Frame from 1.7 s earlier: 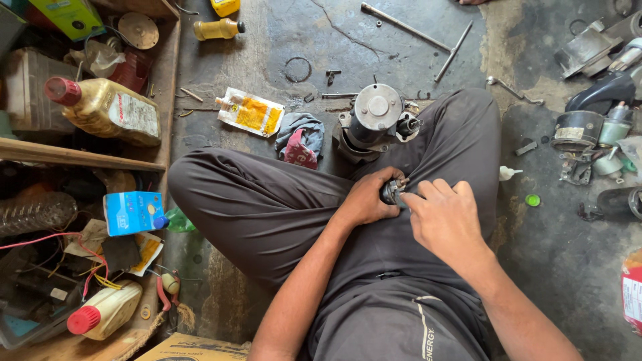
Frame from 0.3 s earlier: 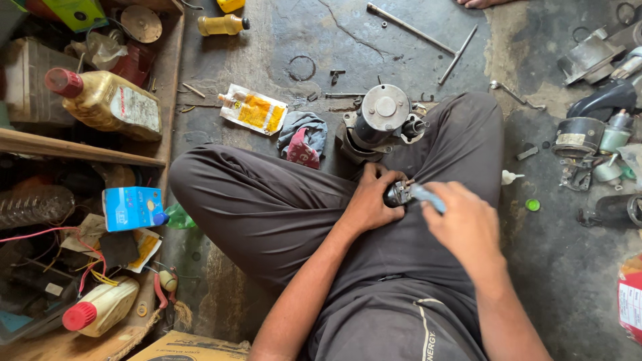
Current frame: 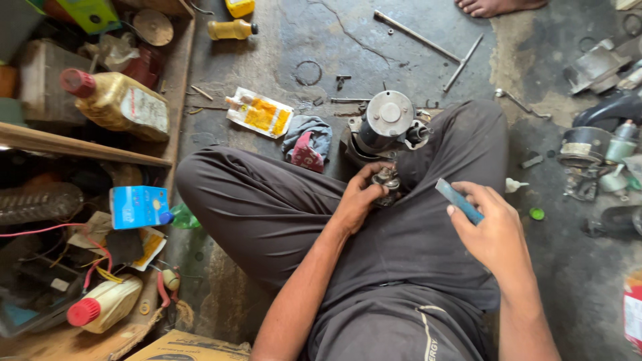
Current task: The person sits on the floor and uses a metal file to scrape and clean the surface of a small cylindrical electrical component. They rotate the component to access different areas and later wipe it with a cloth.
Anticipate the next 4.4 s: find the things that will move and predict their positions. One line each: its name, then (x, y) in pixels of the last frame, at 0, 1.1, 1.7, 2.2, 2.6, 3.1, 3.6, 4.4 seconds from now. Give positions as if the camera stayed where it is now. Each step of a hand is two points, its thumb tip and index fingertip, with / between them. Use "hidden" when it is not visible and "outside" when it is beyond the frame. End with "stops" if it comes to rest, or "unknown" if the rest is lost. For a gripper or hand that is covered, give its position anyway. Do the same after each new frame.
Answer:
small cylindrical solenoid: (386, 185) (391, 194) (392, 194) (395, 199) (395, 197) (390, 194) (387, 190) (385, 196)
flat blue metal file blade: (460, 202) (414, 200) (412, 201) (410, 202) (409, 196) (410, 197) (411, 198) (398, 200)
left hand: (385, 190)/(393, 166) (403, 213)/(405, 189) (403, 213)/(405, 188) (404, 219)/(406, 193) (403, 215)/(404, 191) (406, 209)/(395, 188) (406, 200)/(375, 168) (401, 199)/(378, 181)
right hand: (450, 206)/(457, 183) (416, 206)/(412, 190) (412, 206)/(410, 188) (419, 206)/(410, 188) (418, 205)/(410, 188) (435, 191)/(436, 179) (411, 194)/(417, 177) (399, 197)/(398, 181)

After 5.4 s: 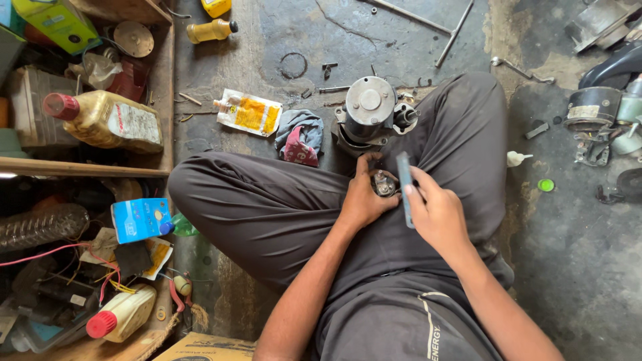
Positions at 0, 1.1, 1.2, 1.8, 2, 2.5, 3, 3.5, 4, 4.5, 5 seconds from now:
flat blue metal file blade: (406, 190) (397, 185) (394, 184) (394, 183) (400, 198) (400, 174) (401, 182) (402, 177) (410, 219) (406, 211) (406, 210)
left hand: (400, 197)/(378, 155) (392, 204)/(385, 161) (391, 202)/(384, 160) (396, 203)/(384, 160) (399, 200)/(382, 156) (402, 202)/(384, 157) (400, 201)/(385, 156) (399, 207)/(376, 148) (395, 210)/(394, 159) stops
right hand: (408, 188)/(409, 170) (397, 181)/(395, 168) (395, 179)/(395, 165) (396, 178)/(398, 163) (400, 195)/(400, 179) (403, 169)/(407, 154) (403, 178)/(403, 162) (404, 177)/(408, 161) (413, 216)/(411, 202) (410, 216)/(410, 200) (409, 213)/(409, 196)

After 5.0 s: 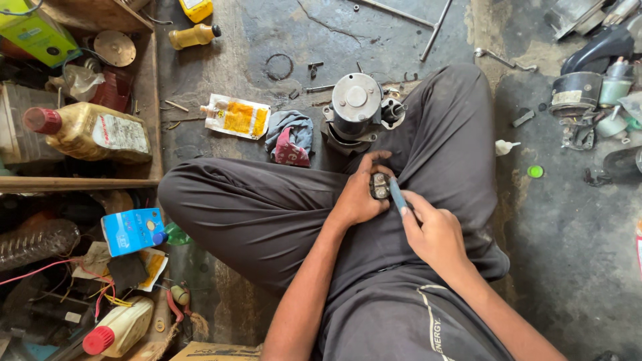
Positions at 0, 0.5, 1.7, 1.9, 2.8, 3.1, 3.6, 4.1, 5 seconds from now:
flat blue metal file blade: (400, 205) (398, 198) (397, 194) (397, 198) (395, 183) (392, 183) (393, 169) (394, 177) (411, 194)
left hand: (388, 201)/(387, 154) (392, 201)/(387, 154) (393, 200)/(389, 151) (393, 200)/(387, 150) (389, 198)/(375, 143) (389, 200)/(378, 145) (388, 205)/(377, 146) (392, 205)/(373, 142) (386, 202)/(389, 173)
right hand: (404, 207)/(403, 191) (401, 205)/(399, 186) (400, 202)/(399, 184) (401, 206)/(400, 187) (398, 183)/(397, 167) (395, 183)/(396, 165) (397, 173)/(398, 156) (396, 175)/(398, 160) (409, 202)/(409, 181)

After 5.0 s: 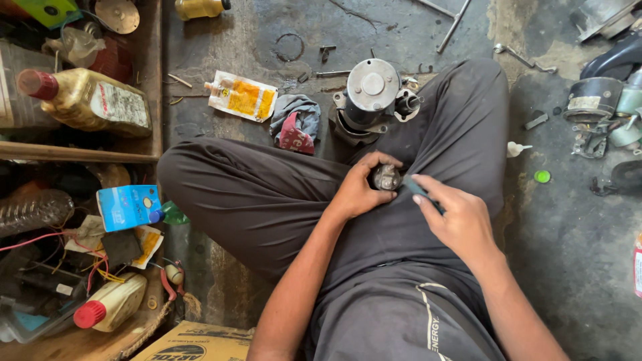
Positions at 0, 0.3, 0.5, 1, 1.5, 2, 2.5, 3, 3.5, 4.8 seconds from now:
flat blue metal file blade: (419, 191) (403, 185) (401, 187) (399, 186) (405, 188) stops
left hand: (391, 196)/(396, 166) (396, 190)/(393, 169) (397, 188)/(393, 169) (403, 188)/(398, 169) stops
right hand: (417, 198)/(419, 177) (406, 192)/(404, 173) (406, 194)/(401, 176) (405, 194)/(398, 174) (409, 197)/(404, 178) (408, 192)/(401, 172) (411, 196)/(402, 176) stops

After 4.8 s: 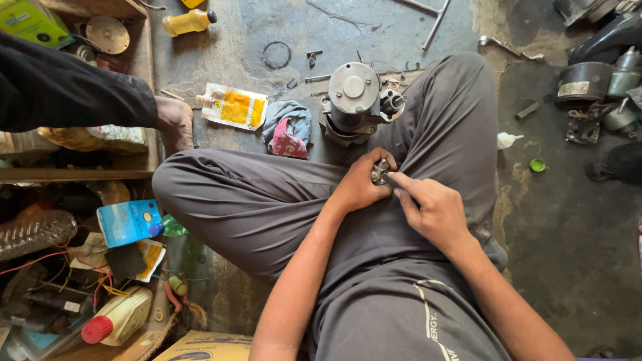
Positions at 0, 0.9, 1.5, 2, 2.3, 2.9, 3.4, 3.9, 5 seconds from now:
flat blue metal file blade: (392, 183) (409, 184) (403, 201) (401, 201) (401, 201) (401, 199) (401, 197) (401, 196) (396, 192)
left hand: (394, 188)/(390, 165) (393, 186)/(390, 164) (387, 192)/(380, 160) stops
right hand: (400, 193)/(393, 173) (407, 190)/(408, 168) (402, 188)/(405, 164) (396, 186)/(396, 170) (397, 185)/(398, 166) (397, 181)/(401, 163) (397, 181)/(402, 161) (397, 181)/(401, 162) (394, 176)/(398, 159)

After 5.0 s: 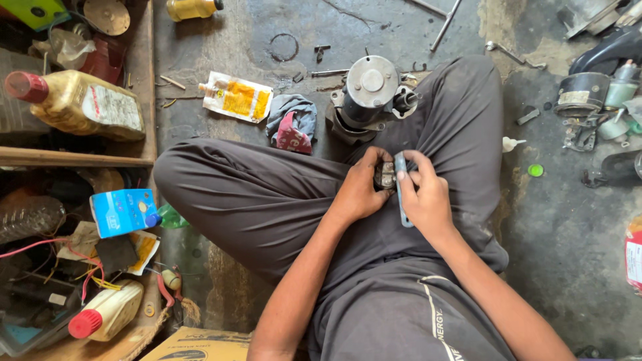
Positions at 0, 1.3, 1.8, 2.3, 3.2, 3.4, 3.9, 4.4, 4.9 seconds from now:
small cylindrical solenoid: (385, 175) (381, 174) (381, 174) (384, 173) (385, 177) (384, 175) (414, 174) (495, 317) (406, 244)
flat blue metal file blade: (403, 189) (404, 198) (408, 206) (408, 203) (405, 185) (405, 198) (423, 199) (409, 182) (418, 158)
left hand: (390, 186)/(385, 160) (393, 186)/(378, 158) (394, 184)/(377, 158) (391, 183)/(382, 158) (390, 188)/(386, 162) (393, 187)/(384, 161) (441, 204)/(398, 151) (473, 335)/(477, 276) (406, 301)/(400, 203)
right hand: (402, 172)/(406, 156) (403, 181)/(406, 166) (404, 187)/(406, 172) (406, 184)/(407, 168) (406, 168)/(411, 152) (402, 180)/(405, 162) (428, 167)/(430, 149) (410, 175)/(414, 157) (427, 184)/(436, 147)

